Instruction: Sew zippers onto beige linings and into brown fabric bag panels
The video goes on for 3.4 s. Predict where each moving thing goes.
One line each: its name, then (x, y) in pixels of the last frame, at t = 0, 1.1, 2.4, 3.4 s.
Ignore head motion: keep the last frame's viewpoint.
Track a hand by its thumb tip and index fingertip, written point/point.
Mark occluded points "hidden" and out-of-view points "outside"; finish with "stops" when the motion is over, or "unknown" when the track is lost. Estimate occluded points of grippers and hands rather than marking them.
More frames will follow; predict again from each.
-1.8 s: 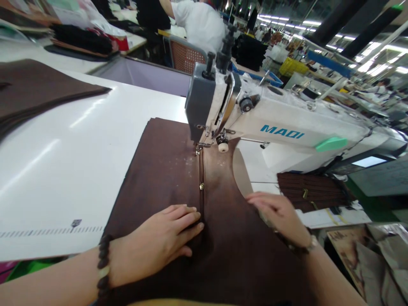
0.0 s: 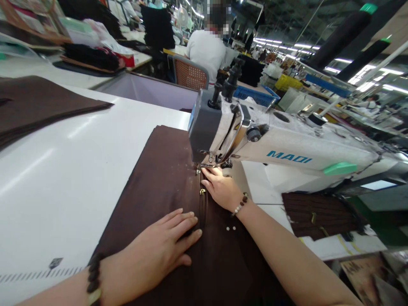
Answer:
brown fabric bag panel with zipper: (196, 225) (193, 215) (190, 186) (187, 175)
left hand: (194, 260)/(202, 236) (194, 252)/(201, 229) (193, 201)/(201, 195) (205, 208)/(205, 189)
right hand: (204, 180)/(201, 170) (208, 201)/(199, 189) (205, 175)/(202, 177) (205, 177)/(203, 181)

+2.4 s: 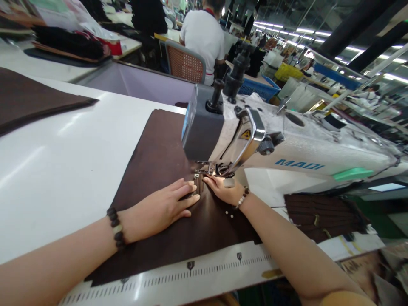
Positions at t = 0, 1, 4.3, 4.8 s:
brown fabric bag panel with zipper: (188, 191) (185, 179) (250, 195) (245, 195)
beige lining piece: (242, 177) (242, 179) (230, 238) (228, 233)
left hand: (192, 210)/(200, 202) (204, 217)/(204, 195) (181, 192)/(189, 192) (187, 187)/(194, 187)

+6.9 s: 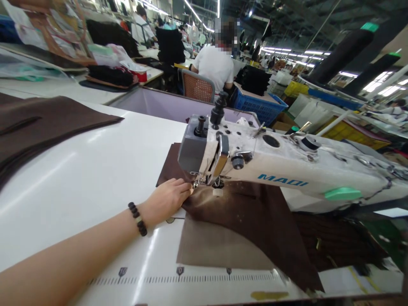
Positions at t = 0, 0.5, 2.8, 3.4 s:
left hand: (187, 197)/(191, 198) (195, 190)/(198, 192) (197, 197)/(194, 203) (189, 244)/(192, 218)

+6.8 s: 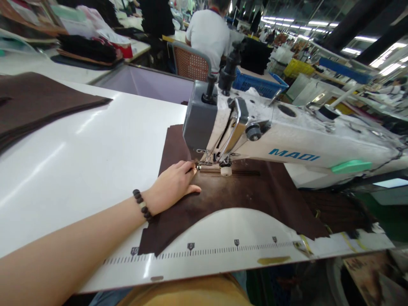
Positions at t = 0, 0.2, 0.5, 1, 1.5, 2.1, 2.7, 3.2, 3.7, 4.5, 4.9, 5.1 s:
brown fabric bag panel with zipper: (226, 187) (229, 186) (229, 186) (230, 187) (235, 183) (237, 183) (239, 182) (236, 184) (237, 182) stops

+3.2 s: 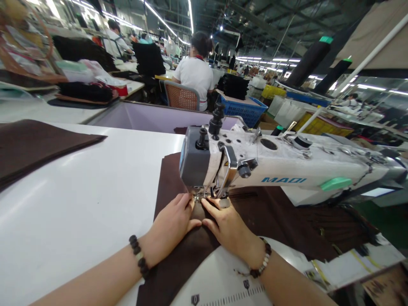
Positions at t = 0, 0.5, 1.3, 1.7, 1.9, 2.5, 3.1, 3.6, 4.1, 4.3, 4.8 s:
brown fabric bag panel with zipper: (237, 211) (237, 209) (237, 207) (237, 208) (239, 208) (225, 262) (212, 256) (209, 264) (210, 264) (213, 267) (214, 271)
left hand: (198, 223)/(193, 203) (200, 215)/(195, 202) (198, 217)/(194, 201) (199, 219)/(195, 201) (199, 217)/(195, 201) (185, 203)/(190, 199) (191, 247)/(198, 222) (190, 258)/(198, 220) (189, 251)/(196, 221) (191, 276)/(193, 273) outside
right hand: (206, 218)/(200, 200) (205, 213)/(201, 199) (204, 213)/(202, 197) (204, 214)/(201, 197) (203, 214)/(200, 198) (221, 225)/(210, 219) (202, 235)/(199, 215) (203, 235)/(199, 213) (209, 228)/(195, 219) (215, 232)/(203, 242) (222, 230)/(210, 237)

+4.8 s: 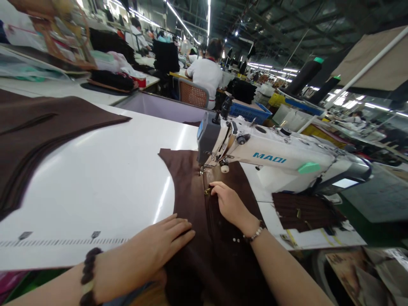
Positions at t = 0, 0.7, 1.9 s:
brown fabric bag panel with zipper: (210, 217) (222, 212) (214, 217)
left hand: (167, 276)/(196, 233) (213, 227)/(224, 234) (181, 216)/(174, 226)
right hand: (219, 194)/(209, 197) (217, 288)/(209, 234) outside/(203, 244)

